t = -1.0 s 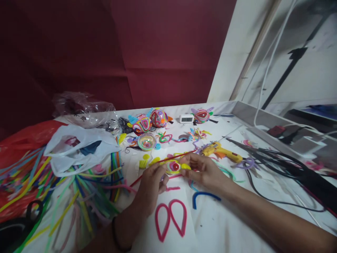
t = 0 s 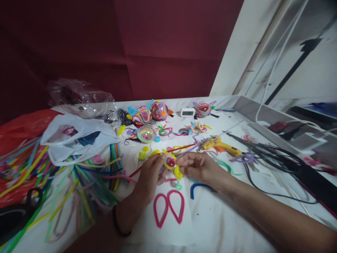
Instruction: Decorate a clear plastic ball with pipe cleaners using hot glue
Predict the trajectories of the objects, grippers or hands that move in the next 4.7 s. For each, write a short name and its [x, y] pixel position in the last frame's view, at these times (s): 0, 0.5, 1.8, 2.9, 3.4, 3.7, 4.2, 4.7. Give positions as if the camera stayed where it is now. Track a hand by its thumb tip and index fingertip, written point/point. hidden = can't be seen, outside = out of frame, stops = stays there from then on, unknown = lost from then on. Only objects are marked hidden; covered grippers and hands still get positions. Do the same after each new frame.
yellow pipe cleaner ornament with pink center: [171, 162] [174, 155] [176, 167] [170, 168] [170, 169] [170, 170] [174, 168] [175, 147]
small tight purple pipe cleaner coil: [162, 170] hidden hidden hidden hidden hidden hidden [153, 161]
left hand: [170, 157]/[164, 164] [180, 167]/[174, 173] [174, 164]/[171, 170] [172, 170]/[171, 178] [171, 177]/[169, 180] [172, 178]/[171, 181] [172, 173]/[171, 178] [158, 152]/[157, 149]
right hand: [178, 172]/[178, 166] [179, 167]/[181, 159] [177, 167]/[177, 165] [178, 173]/[175, 175] [184, 180]/[175, 176] [186, 183]/[175, 179] [180, 170]/[177, 165] [174, 147]/[178, 138]

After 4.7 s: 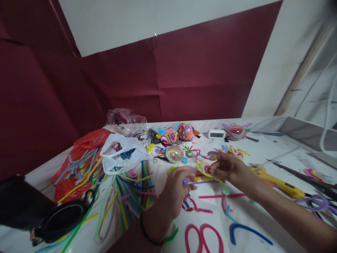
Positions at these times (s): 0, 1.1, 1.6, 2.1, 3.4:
small tight purple pipe cleaner coil: [185, 182] [204, 177] [219, 208] [223, 196] [222, 216]
left hand: [190, 173]/[189, 170] [203, 173]/[198, 160] [160, 152]/[162, 152] [158, 146]/[159, 145] [154, 150]/[155, 148]
right hand: [208, 170]/[211, 161] [205, 178]/[205, 178] [218, 212]/[218, 209] [227, 200]/[221, 194] [228, 224]/[221, 215]

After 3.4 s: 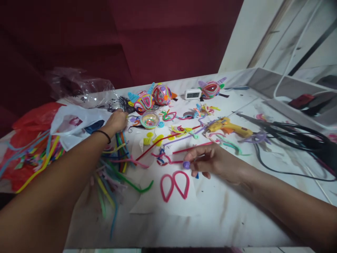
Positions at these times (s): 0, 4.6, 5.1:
left hand: [125, 121]/[128, 119] [134, 120]/[134, 118] [138, 125]/[135, 125]

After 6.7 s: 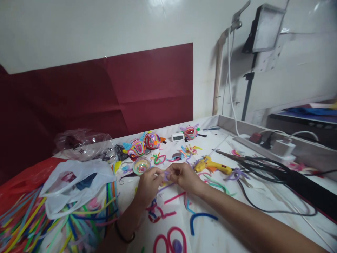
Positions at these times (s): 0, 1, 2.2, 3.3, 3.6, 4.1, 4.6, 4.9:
right hand: [169, 178]/[166, 178] [173, 179]/[167, 177] [168, 177]/[168, 171] [165, 183]/[165, 175] [168, 181]/[168, 172] [166, 183]/[166, 177] [165, 175]/[172, 178] [165, 174]/[170, 176]

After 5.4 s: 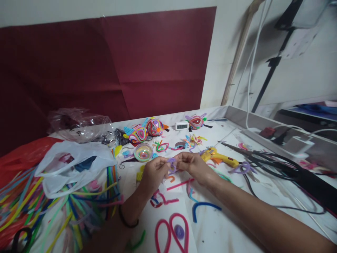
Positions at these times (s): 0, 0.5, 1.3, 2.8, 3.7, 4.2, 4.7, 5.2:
right hand: [173, 165]/[174, 165] [173, 167]/[174, 166] [174, 165]/[175, 163] [174, 168]/[175, 165] [177, 160]/[178, 155] [173, 170]/[172, 163] [175, 166]/[177, 163] [176, 160]/[178, 157]

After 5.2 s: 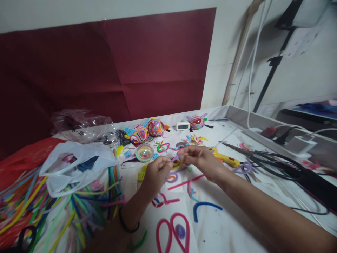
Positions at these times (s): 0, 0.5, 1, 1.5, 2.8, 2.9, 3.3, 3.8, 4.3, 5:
light purple pipe cleaner spiral: [173, 171] [173, 172] [174, 175] [176, 174] [177, 176] [177, 177] [175, 175] [175, 174] [177, 175] [177, 181]
right hand: [177, 160]/[178, 156] [173, 167]/[176, 164] [175, 161]/[175, 161] [173, 165]/[176, 164] [171, 170]/[176, 167] [172, 171]/[176, 169] [174, 169]/[175, 168] [173, 166]/[177, 166] [175, 165]/[173, 168] [181, 169]/[178, 173]

